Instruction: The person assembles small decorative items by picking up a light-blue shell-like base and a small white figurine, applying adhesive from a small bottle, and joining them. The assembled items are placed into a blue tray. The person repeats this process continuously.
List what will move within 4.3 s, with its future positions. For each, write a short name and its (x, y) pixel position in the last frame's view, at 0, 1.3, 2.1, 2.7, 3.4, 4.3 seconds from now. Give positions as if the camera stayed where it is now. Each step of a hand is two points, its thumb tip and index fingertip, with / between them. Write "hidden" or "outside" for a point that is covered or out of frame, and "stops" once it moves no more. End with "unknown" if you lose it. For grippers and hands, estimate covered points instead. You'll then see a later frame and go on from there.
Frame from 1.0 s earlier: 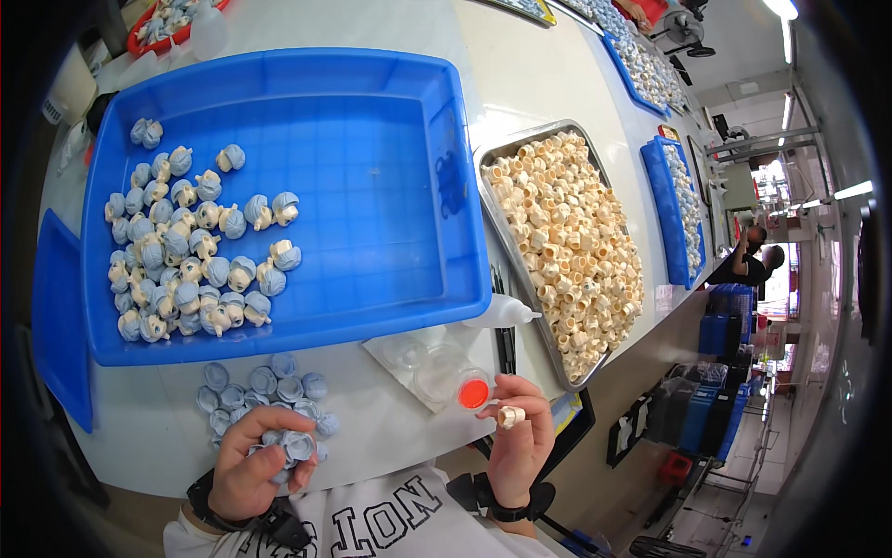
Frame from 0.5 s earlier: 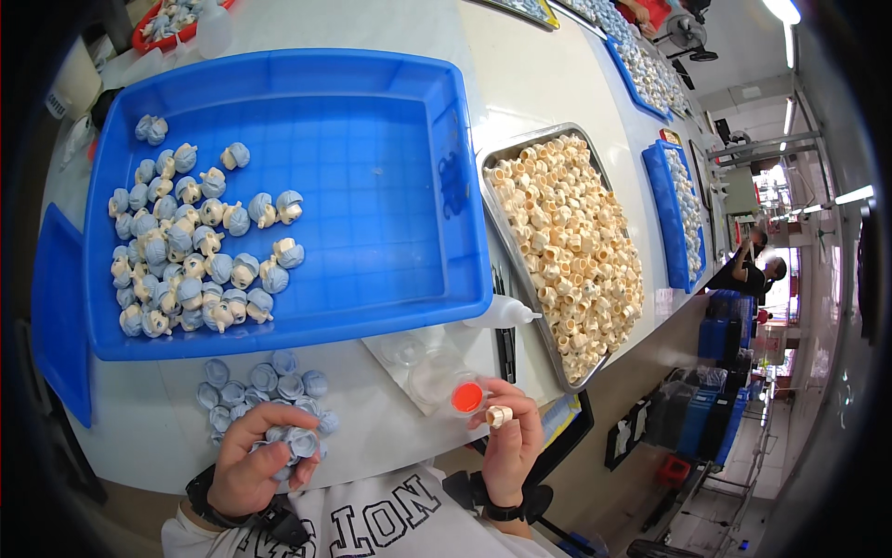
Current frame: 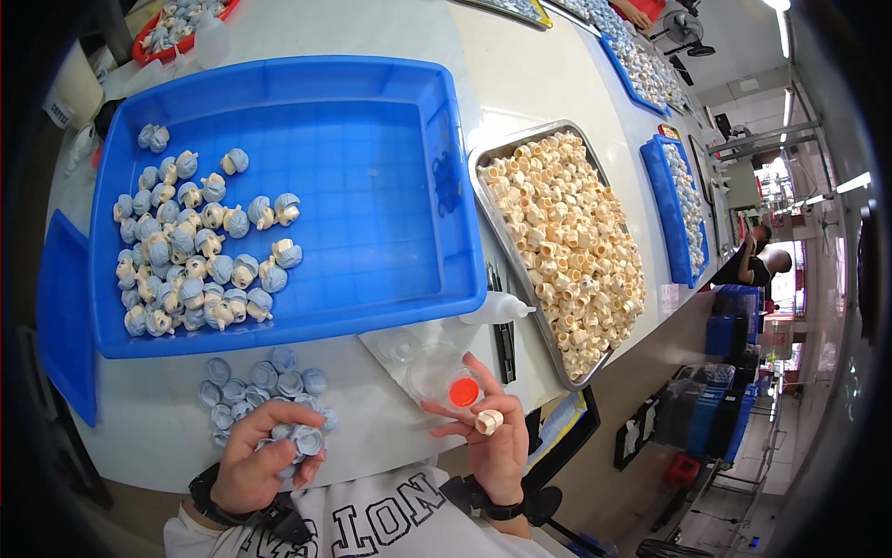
small white figurine: (488, 421) (488, 437) (479, 424) (485, 402) (466, 385) (362, 484)
light-blue shell base: (308, 441) (385, 385) (356, 425) (310, 464) (307, 471) (342, 473)
handful of light-blue shells: (280, 438) (347, 380) (313, 420) (267, 462) (269, 469) (296, 468)
small red glue cup: (464, 392) (454, 391) (441, 387) stops
clear plastic tray: (422, 361) (419, 363) (394, 365) stops
left hand: (281, 443)/(312, 421) (380, 385)/(386, 337) (340, 431)/(344, 365) (294, 483)/(307, 442) (295, 493)/(308, 449) (334, 497)/(342, 453)
right hand: (502, 420)/(472, 403) (502, 437)/(475, 416) (498, 431)/(468, 404) (469, 411)/(495, 386) (451, 398)/(475, 373) (354, 506)/(362, 471)

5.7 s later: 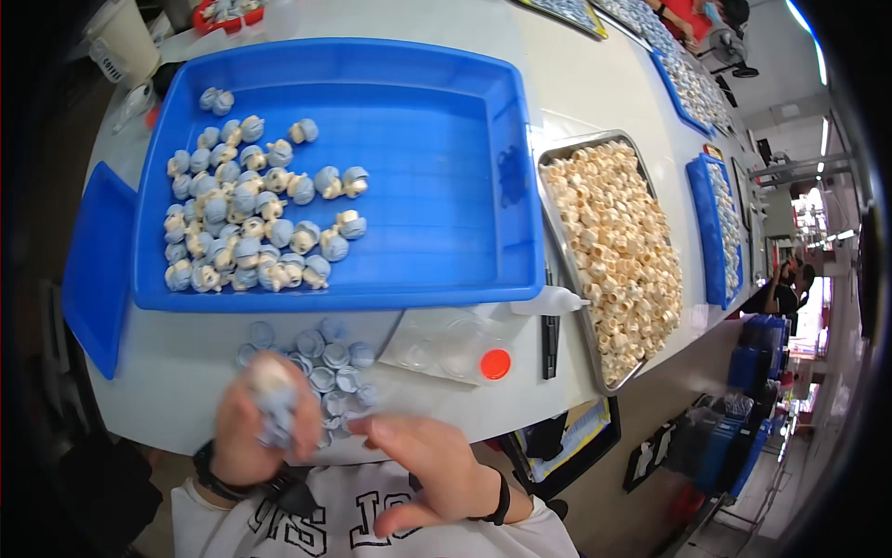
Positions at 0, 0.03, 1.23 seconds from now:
small white figurine: (269, 371) (247, 348) hidden
light-blue shell base: (275, 393) (254, 371) hidden
handful of light-blue shells: (276, 423) (258, 410) (187, 357)
left hand: (247, 407)/(305, 400) (207, 369)/(277, 375) (214, 361)/(201, 299)
right hand: (376, 523)/(363, 424) (384, 534)/(363, 426) (602, 211)/(608, 215)

